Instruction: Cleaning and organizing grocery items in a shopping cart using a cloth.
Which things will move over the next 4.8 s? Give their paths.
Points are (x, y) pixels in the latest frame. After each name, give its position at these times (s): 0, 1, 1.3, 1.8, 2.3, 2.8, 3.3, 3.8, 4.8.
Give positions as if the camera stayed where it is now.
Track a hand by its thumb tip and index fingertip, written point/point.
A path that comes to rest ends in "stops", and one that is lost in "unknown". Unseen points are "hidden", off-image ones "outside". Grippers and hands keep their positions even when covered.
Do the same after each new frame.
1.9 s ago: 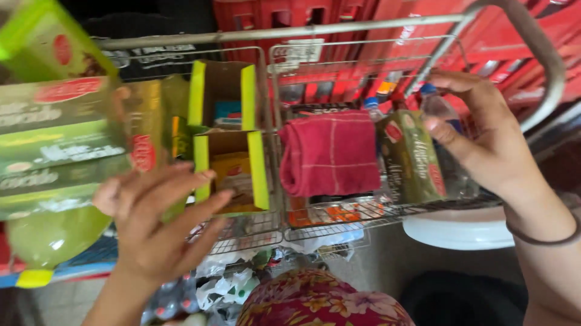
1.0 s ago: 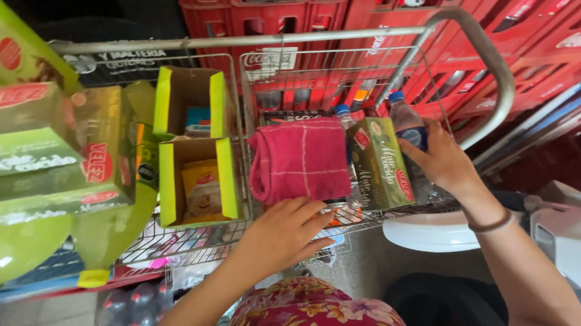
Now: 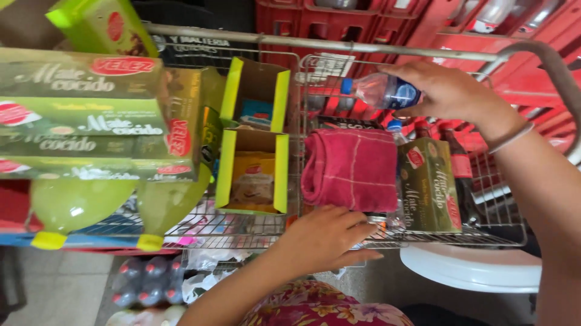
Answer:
clear water bottle with blue cap and label: (392, 92) (373, 106) (380, 106) (380, 106) (380, 106) (380, 106) (388, 107) (396, 108) (423, 113)
small green Mate Cocido tea box: (429, 186) (429, 186) (429, 186) (421, 183) (428, 184) (355, 175) (345, 178) (341, 179) (340, 79)
left hand: (379, 257)/(372, 229) (374, 254)/(367, 227) (373, 257)/(370, 230) (375, 257)/(373, 231) (376, 255)/(373, 229) (371, 196)/(347, 164) (357, 196)/(341, 164) (354, 204)/(327, 160) (378, 109)/(324, 58)
right hand: (402, 116)/(380, 66) (394, 123)/(379, 89) (434, 139)/(431, 111) (417, 193)/(445, 154) (436, 195)/(457, 155) (373, 216)/(389, 148) (339, 112)/(337, 100) (343, 114)/(341, 105) (399, 169)/(393, 147)

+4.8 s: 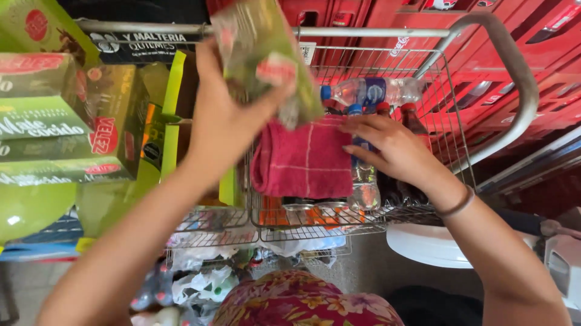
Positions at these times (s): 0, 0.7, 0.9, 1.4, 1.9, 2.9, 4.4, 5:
small green Mate Cocido tea box: (267, 62) (291, 54) (293, 63) (291, 71) stops
pink checked cloth: (303, 158) (303, 158) (303, 158) (303, 158) (303, 158) (296, 147) (284, 228) (272, 213)
left hand: (294, 88)/(237, 39) (313, 54)/(268, 37) (314, 58)/(274, 46) (310, 78)/(266, 74) (313, 88)/(291, 41) (282, 123)/(291, 97) (250, 283)/(256, 265) (264, 280)/(261, 247)
right hand: (347, 151)/(340, 129) (345, 167)/(337, 144) (346, 167)/(337, 145) (347, 166)/(338, 146) (351, 145)/(357, 118) (325, 132)/(333, 85) (265, 213)/(285, 207) (276, 235)/(271, 185)

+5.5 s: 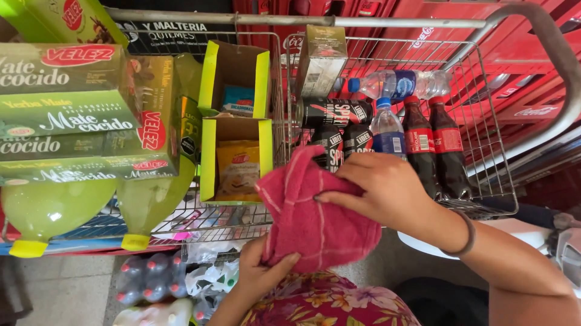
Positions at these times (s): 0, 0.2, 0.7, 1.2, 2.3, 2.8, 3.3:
pink checked cloth: (316, 214) (316, 214) (310, 215) (326, 226) stops
left hand: (297, 256)/(281, 259) (295, 257)/(289, 251) (292, 244)/(276, 252) (283, 209)/(284, 196) (259, 41)/(296, 21) (167, 103)/(210, 65) (320, 87)/(340, 66)
right hand: (321, 202)/(339, 182) (323, 204)/(319, 159) (319, 232)/(314, 209) (321, 165)/(315, 146) (415, 60)/(358, 34) (501, 98)/(434, 74) (308, 147)/(305, 103)

